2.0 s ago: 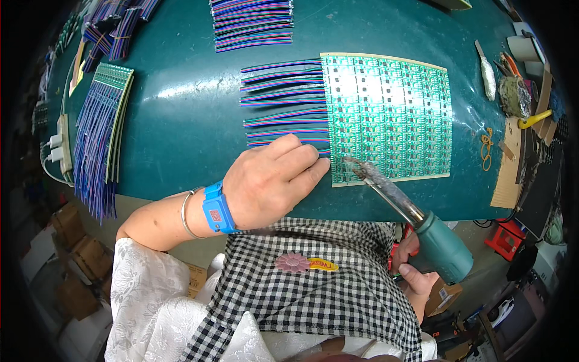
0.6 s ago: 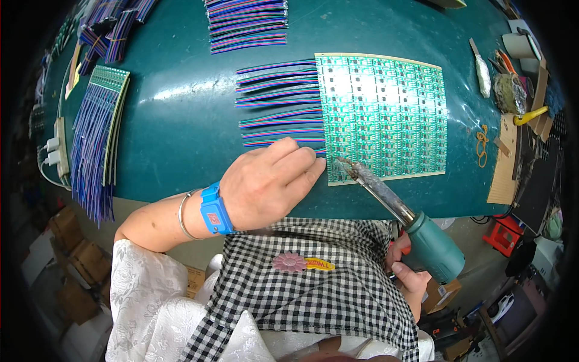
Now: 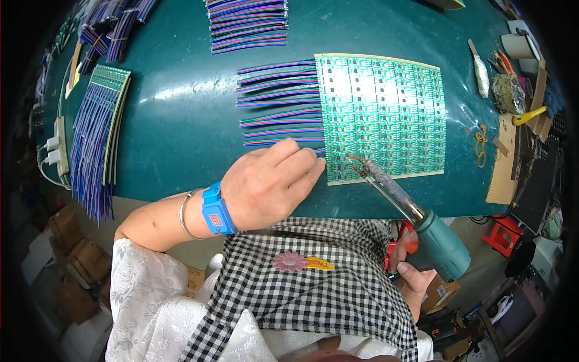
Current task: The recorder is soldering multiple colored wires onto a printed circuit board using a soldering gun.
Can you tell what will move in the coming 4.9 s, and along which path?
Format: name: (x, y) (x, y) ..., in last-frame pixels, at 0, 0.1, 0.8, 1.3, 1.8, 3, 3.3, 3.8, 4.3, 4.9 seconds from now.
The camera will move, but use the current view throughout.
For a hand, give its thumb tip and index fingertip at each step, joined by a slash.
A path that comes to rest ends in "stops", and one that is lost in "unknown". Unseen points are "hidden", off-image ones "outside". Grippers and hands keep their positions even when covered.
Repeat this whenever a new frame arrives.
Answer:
green soldering gun: (438, 241) (437, 241) (458, 235) (534, 161) (528, 168) (504, 196) (498, 198) (491, 198) (485, 196) (484, 197)
multicolored ribbon wire: (319, 153) (319, 154) (315, 153) (301, 160) (286, 167) stops
multicolored ribbon wire: hidden hidden hidden hidden hidden (272, 35) (280, 39) (273, 44) (271, 47) (281, 57)
left hand: (291, 185)/(319, 160) (293, 185)/(320, 161) (292, 182)/(315, 159) (293, 179)/(315, 161) (275, 46)/(266, 36) (269, 38)/(268, 30) (270, 39)/(270, 33) (266, 50)/(272, 40) (263, 46)/(263, 42) (270, 54)/(271, 49)
right hand: (396, 268)/(404, 233) (395, 268)/(403, 233) (417, 260)/(429, 218) (511, 157)/(517, 147) (502, 174)/(513, 160) (465, 210)/(486, 183) (456, 216)/(478, 186) (447, 218)/(469, 184) (442, 217)/(463, 182) (439, 217)/(462, 182)

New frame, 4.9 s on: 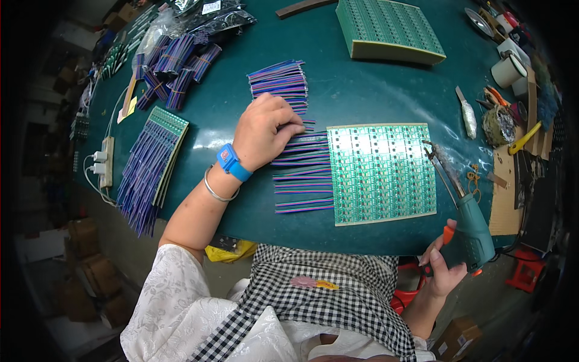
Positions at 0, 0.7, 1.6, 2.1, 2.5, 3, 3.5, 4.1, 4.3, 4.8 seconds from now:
green soldering gun: (474, 226) (457, 231) (423, 276) (420, 272) (431, 269) (420, 270) (427, 271) (429, 272) (428, 273) (424, 274)
multicolored ribbon wire: (303, 129) (297, 109) (321, 209) (322, 208) (324, 210) stops
multicolored ribbon wire: (306, 122) (288, 122) stops
left hand: (295, 126)/(296, 122) (288, 122)/(295, 113) (315, 222)/(329, 213) (313, 223)/(327, 213) stops
right hand: (433, 249)/(453, 218) (418, 256)/(438, 225) (392, 301)/(397, 275) (387, 300)/(393, 276) (396, 296)/(403, 270) (388, 298)/(396, 271) (392, 299)/(402, 268) (393, 298)/(400, 277) (393, 298)/(403, 269) (390, 299)/(396, 276)

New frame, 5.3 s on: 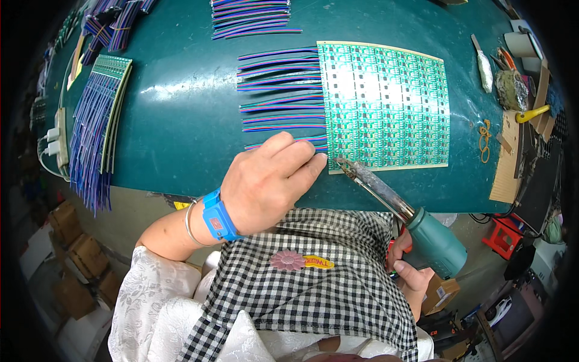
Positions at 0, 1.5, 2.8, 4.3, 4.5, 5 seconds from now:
green soldering gun: (433, 239) (465, 226) (427, 237) stops
multicolored ribbon wire: (318, 151) (285, 163) hidden hidden hidden hidden
multicolored ribbon wire: (260, 33) (260, 33) (309, 163) stops
left hand: (298, 175)/(319, 157) (268, 50)/(267, 41) (297, 178)/(322, 167) (296, 181)/(322, 168) stops
right hand: (394, 266)/(403, 228) (423, 257)/(434, 215) (391, 269)/(397, 236) (390, 267)/(399, 233) (393, 267)/(399, 239) (391, 268)/(399, 234)

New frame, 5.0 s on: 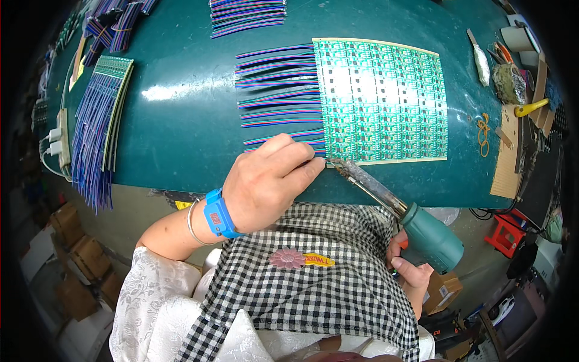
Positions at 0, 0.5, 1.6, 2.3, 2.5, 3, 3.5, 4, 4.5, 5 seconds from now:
green soldering gun: (428, 234) (432, 237) (439, 236) (437, 236) (438, 236) (443, 234) (485, 224) (537, 169) (520, 156) (499, 151)
multicolored ribbon wire: (311, 158) (314, 157) (318, 157) (320, 158) (320, 158) (321, 158) (315, 157) (310, 160) (299, 163) (287, 165)
left hand: (297, 177)/(318, 163) (299, 179)/(318, 163) (299, 180)/(320, 163) (299, 184)/(320, 163) (299, 185)/(320, 164) (300, 186)/(320, 164) (295, 181)/(319, 162) (282, 177)/(302, 164) (310, 205)/(318, 146) (281, 185)/(284, 134)
right hand: (392, 264)/(399, 230) (394, 264)/(403, 228) (399, 265)/(405, 231) (398, 265)/(406, 230) (399, 265)/(409, 226) (404, 263)/(410, 226) (444, 253)/(454, 212) (517, 167)/(522, 152) (486, 172)/(495, 136) (463, 173)/(472, 134)

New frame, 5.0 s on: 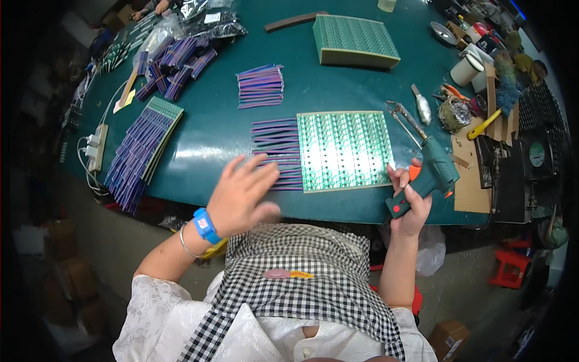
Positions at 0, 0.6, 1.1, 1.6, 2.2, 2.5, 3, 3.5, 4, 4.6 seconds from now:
green soldering gun: (437, 162) (438, 165) (438, 167) (446, 166) (407, 176) (392, 183) (394, 175) (398, 171) (395, 177) (393, 177)
multicolored ribbon wire: hidden (268, 94) (285, 105) (306, 115) (299, 120) stops
left hand: (273, 205)/(276, 168) (271, 95)/(265, 94) (286, 106)/(292, 105) (306, 121)/(313, 115) (297, 128)/(309, 120) stops
right hand: (407, 187)/(414, 160) (406, 188)/(414, 161) (409, 191)/(414, 165) (416, 194)/(423, 167) (376, 209)/(381, 173) (362, 212)/(368, 184) (364, 207)/(365, 176) (367, 199)/(371, 176) (365, 206)/(370, 183) (364, 206)/(368, 184)

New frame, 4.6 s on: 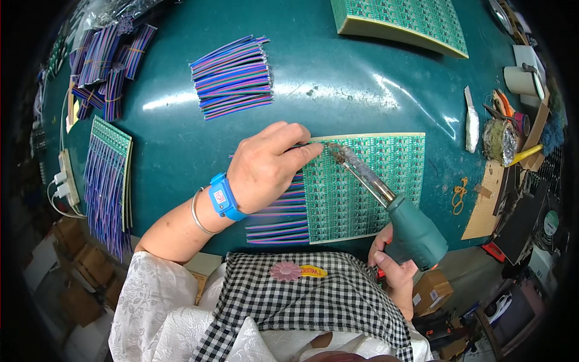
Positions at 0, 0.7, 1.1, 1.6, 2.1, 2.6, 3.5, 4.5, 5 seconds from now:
green soldering gun: (413, 228) (413, 229) (420, 231) (417, 230) (416, 227) (417, 225) (482, 235) (512, 243) (495, 232)
multicolored ribbon wire: (301, 145) (314, 144) (315, 142) (315, 142) (317, 142) (317, 141) (313, 142) (269, 151) (269, 151)
left hand: (297, 155)/(318, 147) (295, 163)/(317, 149) (295, 162)/(317, 148) (296, 161)/(317, 148) (298, 163)/(316, 148) (298, 164)/(316, 148) (293, 161)/(315, 148) (240, 104)/(233, 99) (240, 107)/(232, 105)
right hand: (375, 256)/(384, 231) (374, 256)/(382, 234) (379, 259)/(389, 229) (378, 257)/(386, 236) (376, 255)/(386, 226) (377, 255)/(386, 228) (437, 256)/(454, 218) (477, 248)/(502, 229) (454, 246)/(481, 218)

